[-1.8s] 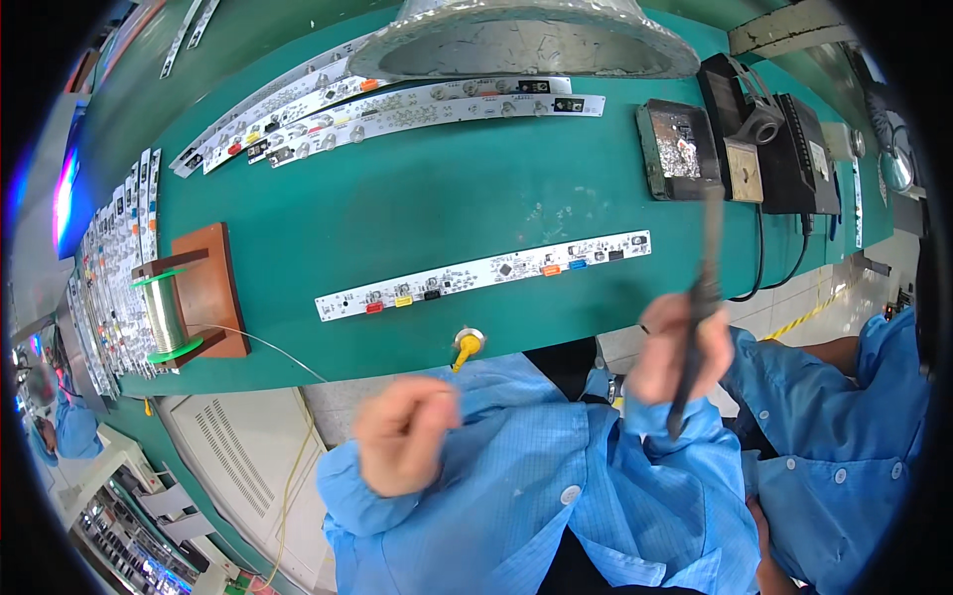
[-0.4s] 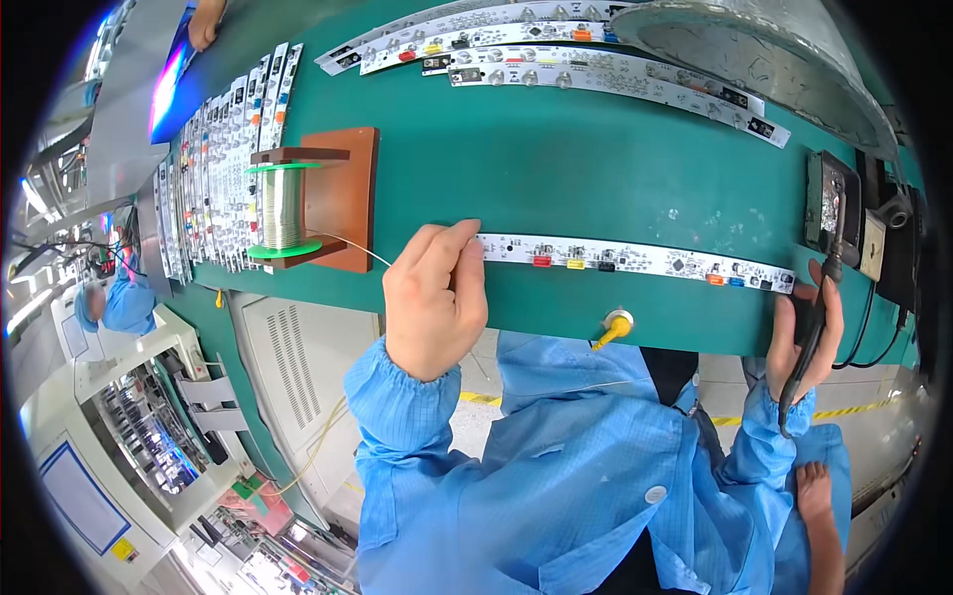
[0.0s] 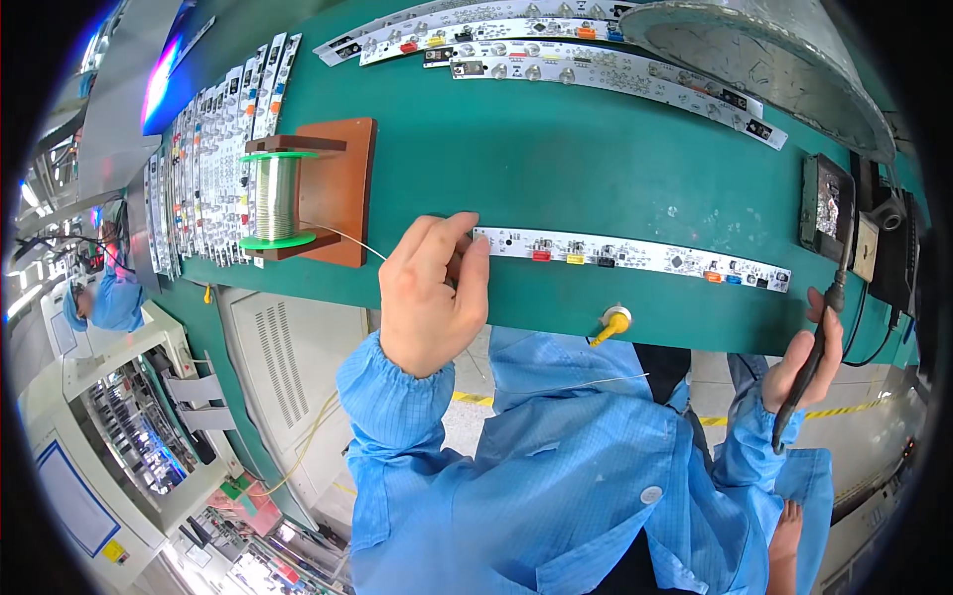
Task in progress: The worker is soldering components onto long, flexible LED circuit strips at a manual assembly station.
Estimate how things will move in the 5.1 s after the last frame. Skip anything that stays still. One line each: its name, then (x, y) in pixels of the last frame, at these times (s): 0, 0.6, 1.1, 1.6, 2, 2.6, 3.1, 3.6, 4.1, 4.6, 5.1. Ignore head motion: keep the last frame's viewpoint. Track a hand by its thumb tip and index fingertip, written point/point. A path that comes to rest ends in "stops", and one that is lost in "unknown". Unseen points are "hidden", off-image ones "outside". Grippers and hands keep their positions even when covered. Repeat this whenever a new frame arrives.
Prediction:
white LED circuit strip: (637, 256) (669, 263) (669, 263) (672, 265) (673, 264) (674, 265) (679, 259) stops
black-handled soldering iron: (832, 309) (712, 383) (679, 379) (679, 401) (645, 386) (704, 362) (743, 319) (738, 342) (675, 346) (742, 299) (636, 296)
thin solder wire: (372, 250) (372, 250) (372, 250) (372, 250) (372, 250) (372, 250) (449, 345) (447, 338) (460, 342) (443, 287) (450, 310)
left hand: (473, 241)/(476, 223) (526, 279)/(521, 242) (528, 278)/(523, 241) (535, 282)/(527, 251) (536, 280)/(530, 249) (534, 283)/(527, 254) (604, 396)/(614, 378) (575, 338)/(581, 330) (627, 394)/(631, 392) (584, 310)/(574, 312) (594, 324)/(598, 325)
right hand: (809, 336)/(830, 305) (696, 407)/(704, 387) (675, 383)/(673, 369) (667, 413)/(673, 400) (633, 397)/(635, 381) (697, 390)/(708, 366) (756, 351)/(746, 308) (729, 352)/(725, 317) (654, 373)/(668, 344) (728, 329)/(722, 297) (626, 319)/(614, 274)

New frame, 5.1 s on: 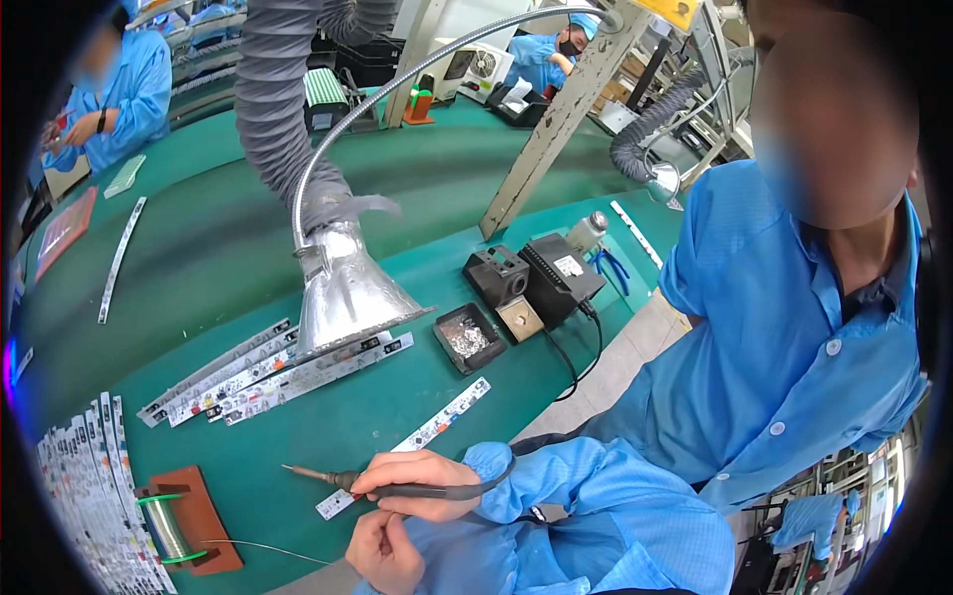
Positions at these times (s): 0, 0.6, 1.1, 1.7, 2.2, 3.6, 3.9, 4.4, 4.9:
black-handled soldering iron: (380, 486) (388, 476) (400, 476) (422, 445) (421, 446) (411, 420) (403, 414) (396, 415) (429, 402)
thin solder wire: (305, 558) (279, 557) (304, 560) (299, 555) (301, 554) (294, 557) stops
right hand: (389, 501)/(358, 485) (394, 495)/(362, 476) (404, 493)/(377, 477) (430, 456)/(417, 445) (429, 457)/(415, 447) (424, 424)/(409, 419) (414, 412)/(396, 415) (407, 415)/(395, 414) (438, 390)/(433, 392)

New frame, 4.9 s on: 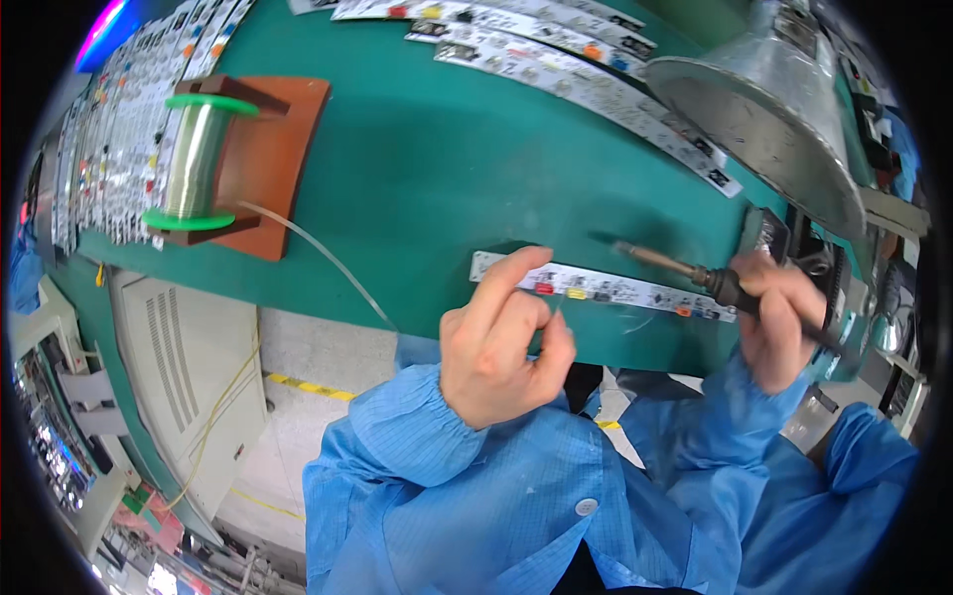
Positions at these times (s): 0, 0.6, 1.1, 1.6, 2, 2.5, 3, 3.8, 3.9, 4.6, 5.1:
white LED circuit strip: (615, 289) (615, 289) (603, 288) (586, 280) (572, 276) (550, 283) (541, 282) (581, 298) (586, 297) (583, 288) (598, 296)
black-handled soldering iron: (737, 293) (750, 331) (746, 326) (764, 345) (735, 330) (752, 345) (742, 340) (749, 347) (752, 349) (752, 334) (761, 356)
thin solder wire: (372, 302) (425, 329) (499, 374) stops
left hand: (545, 318)/(534, 326) (524, 321)/(523, 318) (467, 299)/(481, 251) (450, 278)/(475, 237) (423, 260)/(448, 221) (400, 268)/(425, 211) (397, 269)/(419, 210) (388, 265)/(395, 225) (392, 267)/(398, 225) (381, 268)/(378, 217) (396, 261)/(403, 224)
right hand: (768, 302)/(747, 287) (739, 357)/(756, 319) (713, 330)/(753, 313) (739, 360)/(761, 333) (704, 344)/(737, 318) (727, 358)/(753, 332) (719, 344)/(747, 320) (705, 341)/(755, 343) (708, 342)/(758, 347) (700, 346)/(759, 337) (727, 368)/(765, 355)

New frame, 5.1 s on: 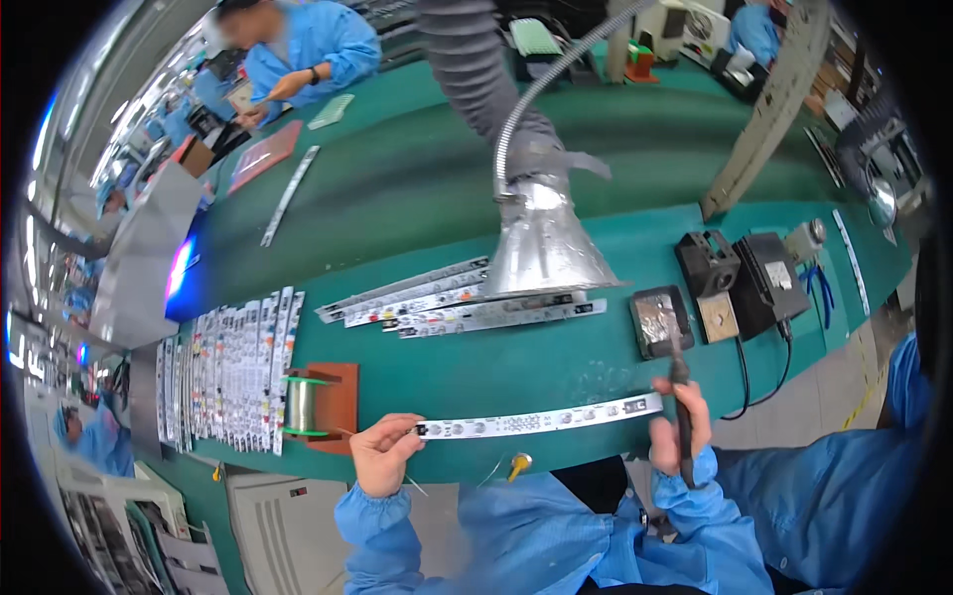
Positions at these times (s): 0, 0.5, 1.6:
white LED circuit strip: (539, 422) (552, 402) (552, 406)
black-handled soldering iron: (681, 390) (349, 150) (348, 270)
left hand: (416, 439)/(415, 420) (456, 414)/(454, 396) (470, 416)/(462, 401)
right hand: (660, 417)/(678, 388) (324, 222)/(326, 81) (343, 334)/(317, 199)

